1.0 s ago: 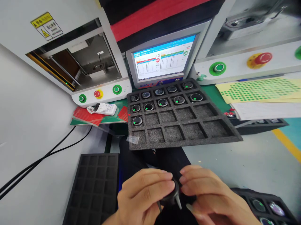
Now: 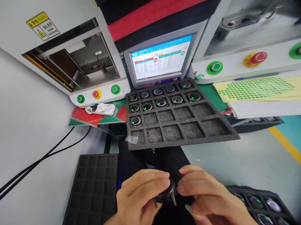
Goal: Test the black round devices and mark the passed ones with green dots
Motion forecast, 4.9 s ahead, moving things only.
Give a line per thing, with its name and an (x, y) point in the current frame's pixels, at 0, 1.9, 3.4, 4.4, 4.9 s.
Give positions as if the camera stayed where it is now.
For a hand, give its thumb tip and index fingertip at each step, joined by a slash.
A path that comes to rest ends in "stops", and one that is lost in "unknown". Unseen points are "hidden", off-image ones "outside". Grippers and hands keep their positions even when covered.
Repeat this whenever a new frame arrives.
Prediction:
black round device: (166, 192) (151, 162) (150, 151) (154, 154) (157, 156)
small red sticker: hidden hidden (228, 109) (148, 193) (132, 205)
left hand: (164, 192)/(172, 184) (156, 161)/(154, 158) (153, 150)/(149, 146) (149, 153)/(153, 153) (157, 158)/(157, 154)
right hand: (193, 200)/(194, 216) (233, 121)/(240, 122) (226, 107)/(226, 110) (156, 185)/(151, 190) (176, 176)/(179, 187)

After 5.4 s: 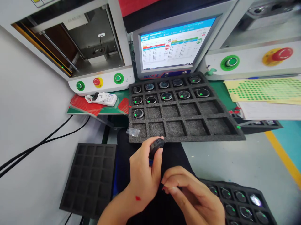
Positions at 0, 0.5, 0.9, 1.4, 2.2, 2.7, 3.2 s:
black round device: (157, 147) (160, 141) (144, 139) (141, 141) (135, 141) (140, 137) (133, 137)
small red sticker: (138, 198) (141, 186) (128, 182) (126, 180) (121, 180) (123, 168) hidden
left hand: (159, 147)/(161, 138) (160, 143)/(162, 136) (146, 140)/(146, 135) (144, 141)/(144, 136) (139, 140)/(138, 135) (142, 136)/(140, 134) (136, 136)/(135, 134)
right hand: (170, 185)/(167, 192) (197, 163)/(195, 171) (165, 161)/(164, 163) (166, 162)/(164, 166) (164, 161)/(165, 166) (294, 112)/(293, 116) (245, 108)/(242, 109)

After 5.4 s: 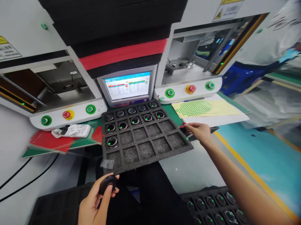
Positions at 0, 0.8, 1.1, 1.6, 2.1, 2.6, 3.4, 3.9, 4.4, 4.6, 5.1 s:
black round device: (108, 184) (82, 196) (84, 192) (87, 189) (87, 190) (87, 193) (85, 198) (110, 197) (111, 201) (111, 202) (108, 206)
left hand: (114, 182)/(114, 176) (81, 194)/(90, 188) (83, 190)/(91, 185) (86, 187)/(93, 183) (86, 188)/(93, 183) (85, 191)/(93, 185) (86, 191)/(93, 191) (102, 212)/(104, 186) (107, 212)/(110, 182) (108, 212)/(116, 189) (102, 211)/(113, 196)
right hand: (183, 124)/(185, 126) (102, 134)/(103, 136) (97, 138)/(98, 141) (96, 141)/(98, 142) (96, 140)/(98, 142) (95, 140)/(97, 141) (84, 188)/(91, 192) (110, 209)/(112, 213) (116, 212)/(117, 215) (114, 214)/(118, 217) (111, 213)/(117, 219)

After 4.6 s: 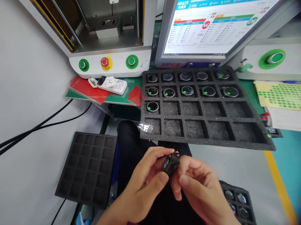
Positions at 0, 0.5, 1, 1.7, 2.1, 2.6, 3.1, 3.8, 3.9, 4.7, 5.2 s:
black round device: (171, 164) (165, 166) (166, 175) (165, 172) (165, 172) (165, 172) (167, 167) (180, 172) stops
small red sticker: hidden hidden (173, 177) (169, 183) (169, 182) (164, 171) (160, 161) (177, 171) (177, 170) (178, 172) (178, 174)
left hand: (168, 173)/(176, 153) (159, 169)/(172, 160) (168, 189)/(172, 160) (172, 193)/(165, 160) (173, 197)/(166, 161) (173, 194)/(167, 159) (158, 158)/(174, 159) (182, 178)/(181, 186) (180, 178)/(184, 180) (171, 172)/(181, 170) (174, 174)/(185, 169)
right hand: (179, 179)/(183, 184) (175, 176)/(178, 183) (171, 176)/(175, 183) (161, 186)/(173, 187) (160, 184)/(173, 187) (166, 178)/(177, 171) (177, 165)/(171, 155) (176, 170)/(170, 167) (178, 172)/(170, 167) (178, 168)/(178, 172) (177, 173)/(172, 167)

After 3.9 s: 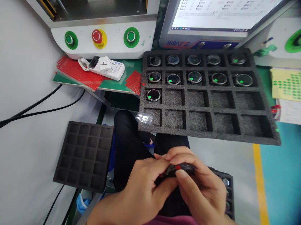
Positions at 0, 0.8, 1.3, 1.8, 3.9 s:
black round device: (180, 170) (180, 168) (179, 171) (189, 177) hidden
left hand: (180, 175)/(184, 177) (171, 170)/(182, 167) (174, 171)/(187, 167) (179, 176)/(193, 159) unknown
right hand: (178, 170)/(171, 166) (180, 166)/(181, 173) (179, 173)/(173, 166) (190, 175)/(187, 179) (255, 157)/(248, 141)

